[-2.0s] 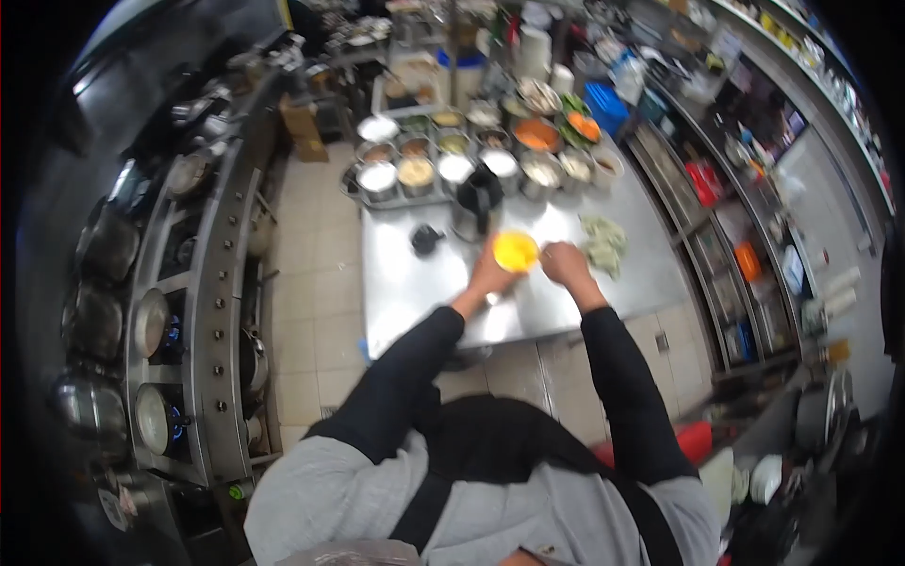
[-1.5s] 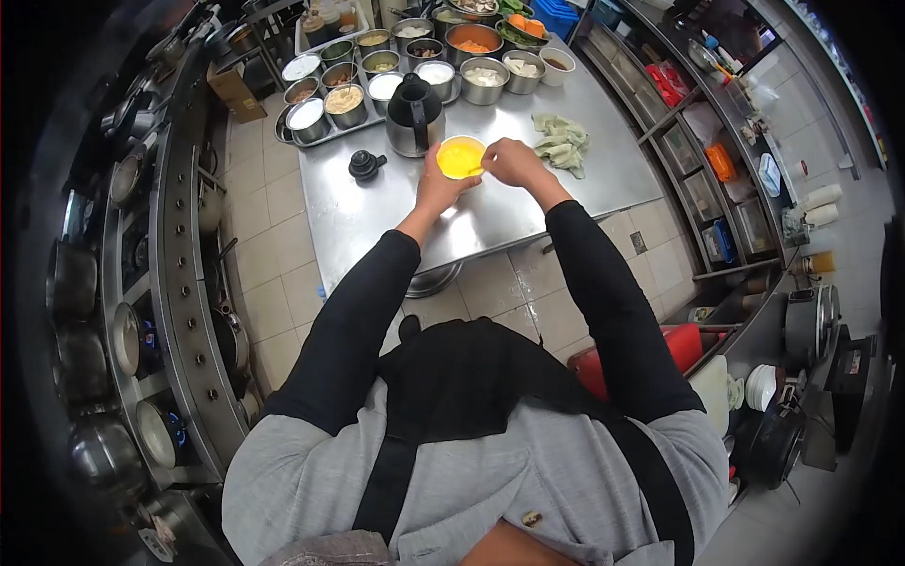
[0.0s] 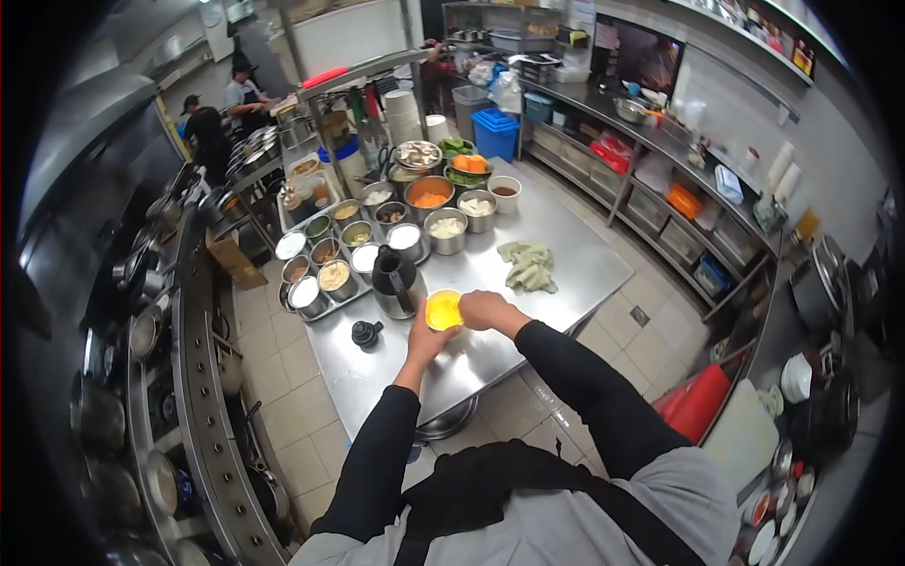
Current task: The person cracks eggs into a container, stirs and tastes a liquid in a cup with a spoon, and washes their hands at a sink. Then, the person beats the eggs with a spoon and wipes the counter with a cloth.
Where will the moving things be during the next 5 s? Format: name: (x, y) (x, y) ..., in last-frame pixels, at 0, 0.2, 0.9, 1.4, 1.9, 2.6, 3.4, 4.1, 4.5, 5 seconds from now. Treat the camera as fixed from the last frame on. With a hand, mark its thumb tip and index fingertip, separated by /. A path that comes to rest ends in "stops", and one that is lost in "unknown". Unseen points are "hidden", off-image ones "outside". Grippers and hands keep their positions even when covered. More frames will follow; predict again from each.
white bowl of beaten eggs: (444, 311) (443, 310) (443, 309) (442, 309) (442, 308) (444, 308) (445, 308) (461, 256) stops
metal spoon: (458, 310) (457, 306) (458, 314) (458, 303) (458, 311) (461, 308) (471, 315) (488, 256) (492, 249) (492, 249)
pale green cloth: (527, 266) (527, 266) (527, 266) (527, 266) (527, 266) (527, 266) (527, 266) (547, 208) (507, 306) (340, 341)
black thermos lid: (366, 334) (366, 334) (366, 334) (366, 334) (366, 334) (366, 334) (366, 334) (366, 334) (366, 334) (319, 375)
left hand: (460, 329)/(423, 298) (461, 329)/(424, 299) (459, 327)/(421, 300) (459, 326)/(422, 300) (458, 326)/(420, 301) (459, 325)/(420, 300) (453, 319)/(419, 300) (478, 256)/(446, 250) (388, 326)/(363, 318) (329, 367)/(306, 375)
right hand: (469, 314)/(468, 312) (469, 313)/(470, 308) (465, 312)/(467, 311) (467, 309)/(469, 309) (466, 306)/(467, 308) (468, 301)/(468, 301) (545, 268)/(552, 245) (546, 213)/(545, 201) (536, 325)/(513, 309) (354, 369)/(335, 347)

